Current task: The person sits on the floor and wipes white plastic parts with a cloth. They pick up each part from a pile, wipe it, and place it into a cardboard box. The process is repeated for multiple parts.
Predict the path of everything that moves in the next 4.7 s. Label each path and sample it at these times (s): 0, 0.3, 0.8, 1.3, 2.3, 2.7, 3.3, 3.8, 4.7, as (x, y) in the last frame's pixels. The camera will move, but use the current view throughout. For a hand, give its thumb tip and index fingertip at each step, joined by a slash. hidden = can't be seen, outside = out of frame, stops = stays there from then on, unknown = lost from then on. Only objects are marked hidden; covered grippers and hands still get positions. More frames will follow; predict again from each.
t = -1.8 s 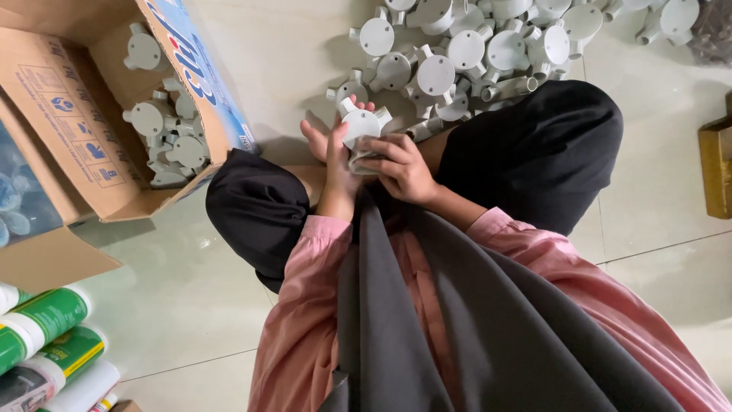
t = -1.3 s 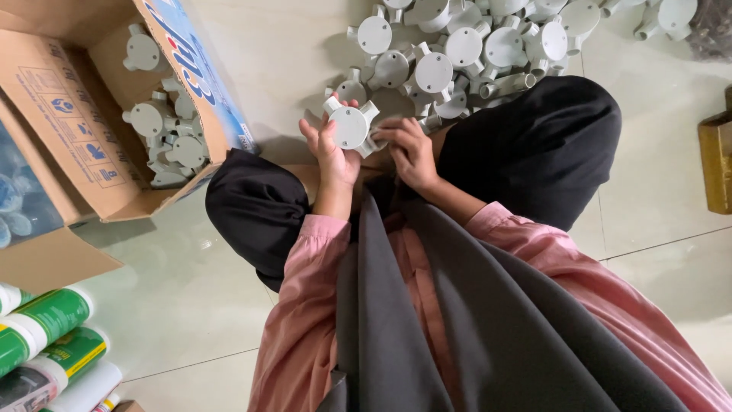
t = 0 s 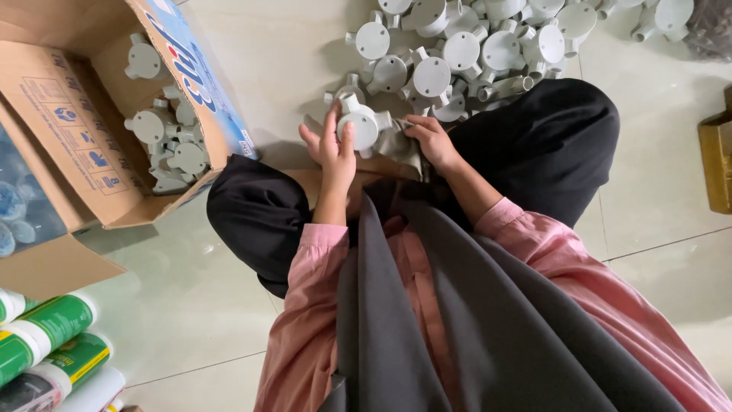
grey-brown wiping cloth: (399, 147) (398, 114) (411, 139) (395, 119) (380, 139) (370, 158) (375, 155) (396, 133) (365, 150)
white plastic junction box: (359, 128) (367, 134) (366, 131) (372, 139) (354, 124) (337, 123) (354, 117) (362, 127) (370, 125)
left hand: (349, 119)/(338, 101) (377, 136)/(353, 107) (380, 133)/(361, 112) (364, 127)/(360, 116) (332, 117)/(332, 103) (314, 119)/(322, 99) (327, 118)/(336, 110) (338, 115)/(363, 104) (356, 115)/(369, 97)
right hand: (404, 132)/(394, 132) (407, 121)/(390, 111) (418, 122)/(406, 118) (406, 127)/(390, 121) (383, 144)/(371, 132) (385, 156)/(369, 156) (379, 157)/(369, 147) (400, 133)/(391, 128) (381, 148)/(364, 145)

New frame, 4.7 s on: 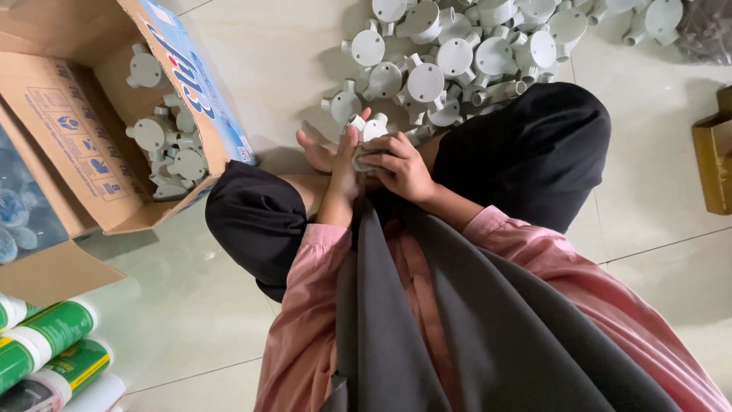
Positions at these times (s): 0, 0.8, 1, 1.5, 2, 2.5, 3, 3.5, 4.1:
grey-brown wiping cloth: (366, 158) (395, 148) (393, 153) (394, 156) (440, 118) (445, 98) (370, 149) (368, 154) (359, 177)
white plastic junction box: (371, 134) (328, 136) (205, 142) (172, 173) (162, 170) stops
white plastic junction box: hidden hidden hidden hidden (392, 147) (402, 140) (367, 145) (356, 147) (353, 150)
left hand: (356, 124)/(370, 107) (309, 132)/(311, 108) (210, 147)/(166, 134) (195, 164)/(173, 159) (361, 151)/(353, 120) (401, 150)/(389, 132) (360, 131)/(364, 105) (351, 132)/(378, 127) (332, 136)/(360, 125)
right hand: (381, 157)/(365, 154) (405, 122)/(399, 113) (396, 127)/(393, 119) (389, 125)/(385, 129) (428, 107)/(436, 80) (451, 101)/(451, 65) (364, 160)/(353, 134) (365, 160)/(349, 141) (370, 173)/(351, 169)

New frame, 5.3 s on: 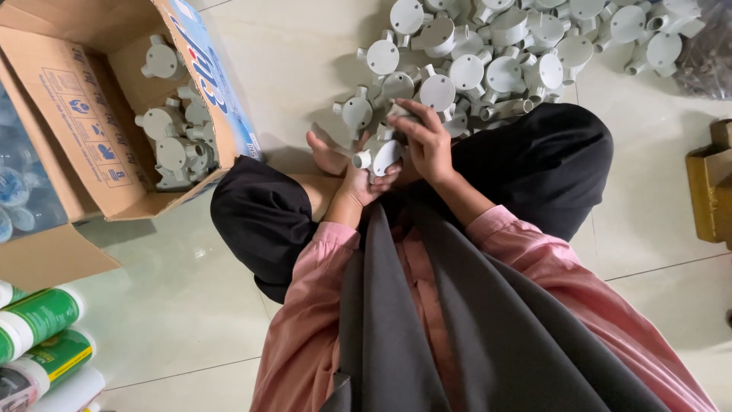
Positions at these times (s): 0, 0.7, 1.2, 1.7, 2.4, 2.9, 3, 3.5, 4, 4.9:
grey-brown wiping cloth: (399, 117) (427, 149) (399, 135) (395, 140) (417, 154) (399, 143) (391, 137) (386, 140) (387, 124) (377, 164)
white plastic junction box: (382, 156) (388, 148) (384, 142) (369, 137) (384, 126) (363, 126) (360, 127) stops
left hand: (364, 129)/(396, 154) (381, 139)/(390, 154) (372, 127)/(374, 130) (371, 120)/(355, 125) (386, 135)/(365, 127) (370, 129)/(357, 130) (361, 128)/(353, 132) (355, 124)/(334, 114) (363, 127)/(333, 125) (356, 127)/(338, 131)
right hand: (406, 127)/(388, 118) (423, 124)/(408, 112) (402, 136)/(394, 127) (408, 135)/(389, 132) (419, 118)/(411, 105) (399, 138)/(382, 125) (404, 142)/(381, 139) (390, 147)/(376, 130) (395, 138)/(370, 131) (391, 164)/(368, 153)

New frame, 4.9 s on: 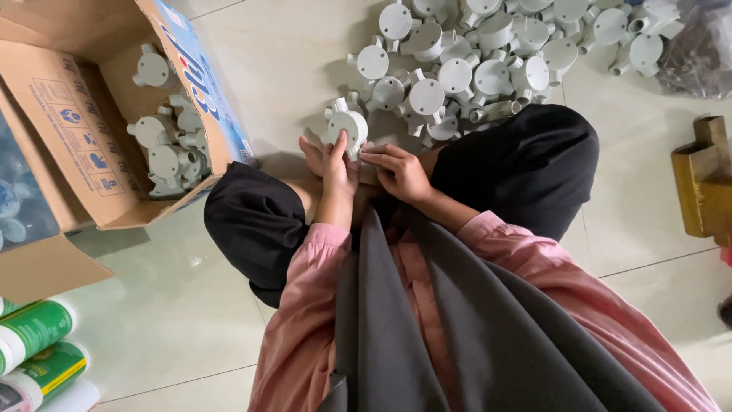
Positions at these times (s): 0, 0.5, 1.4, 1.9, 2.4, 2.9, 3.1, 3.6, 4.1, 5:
grey-brown wiping cloth: (369, 166) (377, 170) (383, 120) (366, 136) (358, 152) (399, 170) (355, 175) (277, 171) (409, 153) (443, 110)
white plastic junction box: (348, 129) (357, 135) (363, 139) (355, 148) (358, 137) (244, 138) (190, 157) (199, 152) stops
left hand: (349, 129)/(330, 134) (363, 129)/(349, 112) (348, 111)/(355, 116) (364, 126)/(357, 114) (346, 128)/(362, 114) (242, 146)/(197, 132) (183, 163)/(124, 163) (195, 170)/(160, 159) (343, 169)/(337, 147) (405, 120)/(396, 101)
right hand: (383, 166)/(361, 155) (388, 162)/(369, 154) (384, 135)/(370, 118) (371, 153)/(355, 132) (369, 152)/(351, 139) (370, 134)/(364, 131) (342, 148)/(336, 156) (269, 155)/(269, 139) (400, 139)/(404, 114) (443, 113)/(448, 80)

